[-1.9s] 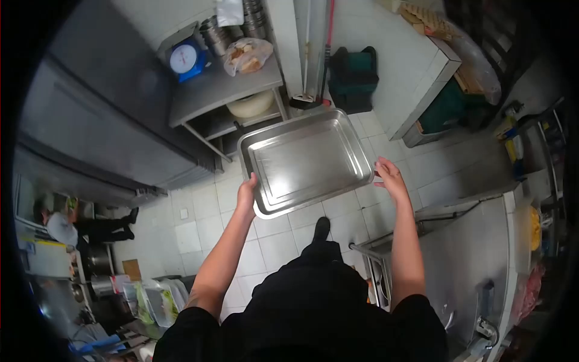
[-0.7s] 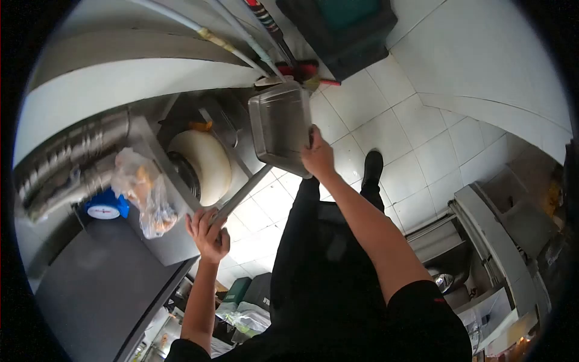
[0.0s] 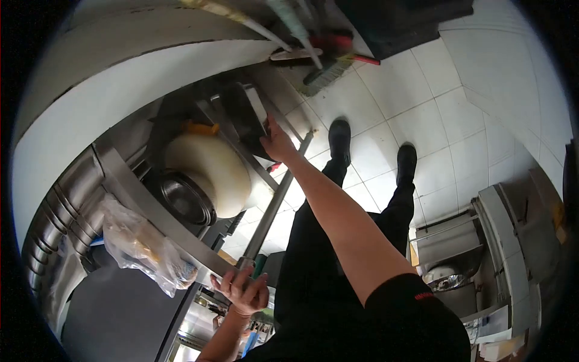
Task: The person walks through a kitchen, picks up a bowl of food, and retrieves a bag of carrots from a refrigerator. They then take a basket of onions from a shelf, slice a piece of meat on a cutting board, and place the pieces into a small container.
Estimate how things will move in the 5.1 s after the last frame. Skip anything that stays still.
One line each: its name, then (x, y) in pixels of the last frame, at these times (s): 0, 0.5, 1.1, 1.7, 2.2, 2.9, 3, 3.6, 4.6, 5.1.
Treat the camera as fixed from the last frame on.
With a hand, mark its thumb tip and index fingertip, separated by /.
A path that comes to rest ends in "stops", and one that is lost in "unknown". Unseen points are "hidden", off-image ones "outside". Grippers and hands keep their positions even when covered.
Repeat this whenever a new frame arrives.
rectangular steel tray: (242, 119) (236, 109) (224, 110) hidden hidden hidden hidden hidden hidden hidden
left hand: (260, 285)/(263, 282) (259, 288)/(260, 279) (261, 288)/(261, 278) (254, 289)/(254, 280) (258, 337)/(252, 338) (374, 303)/(375, 298) (361, 317)/(361, 311) (393, 324)/(397, 320) (374, 316)/(377, 312) (357, 334)/(358, 332)
right hand: (262, 138)/(270, 113) (254, 119)/(253, 100) (234, 132)/(238, 131) (354, 149)/(356, 151) (419, 171)/(417, 158) (383, 291)/(395, 267) (376, 276)/(388, 253) (262, 291)/(260, 286) (297, 310)/(296, 306) (310, 331)/(309, 328)

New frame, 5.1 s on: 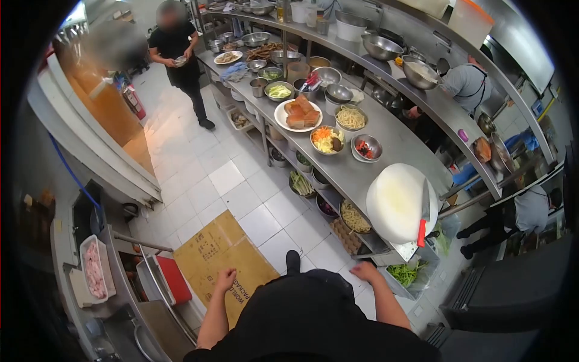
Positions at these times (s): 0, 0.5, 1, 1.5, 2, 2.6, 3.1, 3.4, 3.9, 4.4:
steel bowl of sliced meat and mushrooms: (180, 62) (180, 62) (180, 62) (180, 62) (180, 62) (324, 122) (327, 118) (335, 116) (334, 121) (334, 121)
steel bowl of cabbage and carrots: (327, 140) (327, 140) (327, 140) (327, 140) (327, 140) (331, 143) (333, 144) (341, 135) stops
steel bowl of noodles: (350, 119) (350, 119) (350, 119) (350, 119) (350, 119) (350, 119) (350, 119) (360, 110) stops
left hand: (235, 273)/(235, 272) (232, 264)/(232, 267) (218, 146)/(218, 146) (226, 222)/(226, 224) (273, 169)/(274, 170) (315, 125)/(315, 130) (316, 132)/(318, 130) (325, 126)/(326, 125) (313, 133)/(310, 133) (273, 157)/(273, 154)
right hand: (350, 272)/(353, 272) (326, 202)/(330, 207) (313, 298)/(320, 298) (341, 254)/(337, 262) (337, 166)/(334, 170) (343, 153)/(342, 157) (340, 145)/(342, 150) (344, 141)/(344, 143) (354, 155)/(353, 156) (371, 152)/(369, 153)

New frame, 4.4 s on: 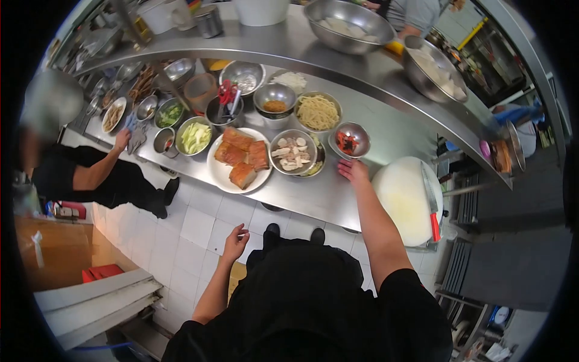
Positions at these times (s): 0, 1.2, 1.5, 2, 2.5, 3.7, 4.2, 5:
white square dish: hidden hidden hidden hidden hidden hidden (145, 190) (299, 212)
left hand: (247, 234)/(243, 225) (210, 272)/(209, 271) (193, 251)/(193, 250) (174, 167)/(176, 168) (171, 152)/(175, 152) (159, 154)/(160, 153) (146, 202)/(149, 203) (229, 223)/(234, 222)
right hand: (351, 158)/(347, 158) (286, 241)/(289, 236) (300, 267)/(305, 263) (267, 276)/(271, 278) (237, 268)/(243, 270) (236, 268)/(240, 269) (227, 222)/(232, 220) (305, 229)/(307, 220)

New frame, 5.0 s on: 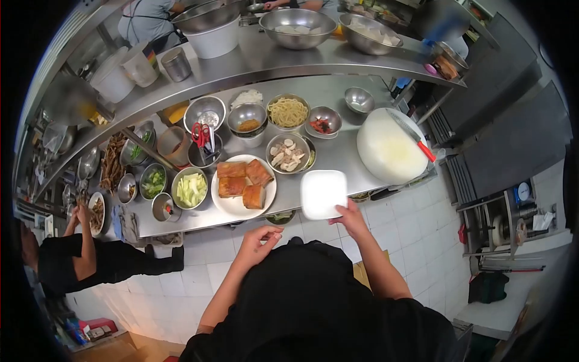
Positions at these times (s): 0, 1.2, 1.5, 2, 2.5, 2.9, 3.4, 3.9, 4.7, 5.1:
white square dish: (324, 195) (342, 165) stops
plain steel mixing bowl: (359, 100) (359, 100) (359, 100) (359, 100) (359, 100) (360, 104) (279, 150) (118, 219) stops
perforated steel colander: (138, 145) (138, 145) (138, 145) (138, 145) (138, 145) (138, 145) (138, 145) (138, 145) (123, 182) (122, 201)
bunch of green beans: (139, 148) (139, 148) (139, 148) (139, 148) (139, 148) (139, 148) (139, 148) (139, 148) (122, 188) (131, 219)
left hand: (276, 234)/(279, 233) (131, 216)/(131, 215) (125, 201)/(128, 202) (130, 166)/(133, 167) (129, 220)/(131, 218) (164, 255)/(165, 254) (187, 217)/(185, 203) (122, 235)/(120, 229) (113, 219)/(117, 213) (118, 218)/(118, 212)
right hand: (336, 206)/(332, 199) (305, 261)/(311, 253) (299, 268)/(299, 263) (261, 239)/(266, 243) (354, 111)/(353, 114) (357, 105)/(354, 102) (295, 160)/(291, 156) (129, 161)/(138, 166) (132, 180)/(134, 180) (131, 191)/(130, 189)

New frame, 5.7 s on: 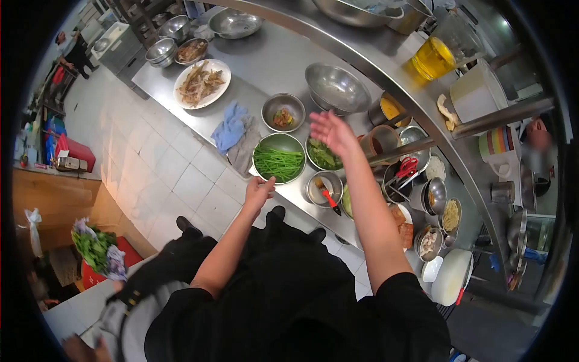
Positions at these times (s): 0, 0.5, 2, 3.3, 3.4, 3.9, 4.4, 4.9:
plain steel mixing bowl: (279, 158) (329, 214) (478, 247) (451, 241) stops
bunch of green beans: (278, 163) (322, 212) (470, 241) hidden hidden hidden hidden hidden
left hand: (269, 178)/(266, 178) (292, 213)/(298, 207) (451, 241)/(450, 243) (447, 288)/(444, 288) (428, 303)/(426, 302) (332, 318)/(328, 315) (288, 319)/(283, 316) (307, 331)/(302, 328)
right hand: (331, 114)/(323, 116) (360, 230)/(360, 217) (481, 247)/(480, 245) (459, 235)/(458, 233) (462, 234)/(460, 233) (477, 268)/(476, 266) (408, 319)/(409, 314) (386, 335)/(386, 336)

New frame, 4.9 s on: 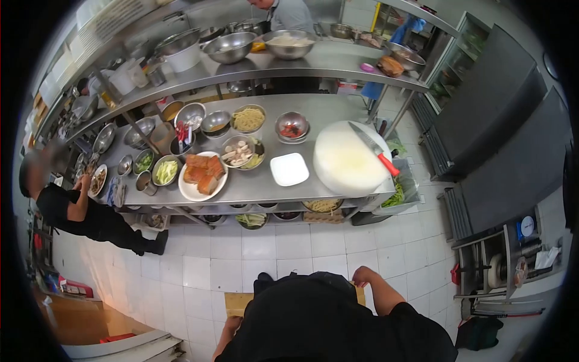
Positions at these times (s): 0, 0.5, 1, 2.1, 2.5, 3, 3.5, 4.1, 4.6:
left hand: (241, 318)/(240, 319) (283, 285)/(279, 285) (288, 271)/(283, 274) (285, 286)/(281, 287) (274, 315)/(269, 315) (271, 324)/(268, 322) (256, 361)/(253, 359) (294, 358)/(290, 353) outside
right hand: (352, 280)/(354, 283) (396, 272)/(395, 277) (384, 279)/(383, 283) (390, 284)/(394, 288) (389, 302)/(393, 306) (376, 316)/(378, 317) (375, 350)/(378, 350) (384, 352)/(385, 352) (386, 358)/(385, 359)

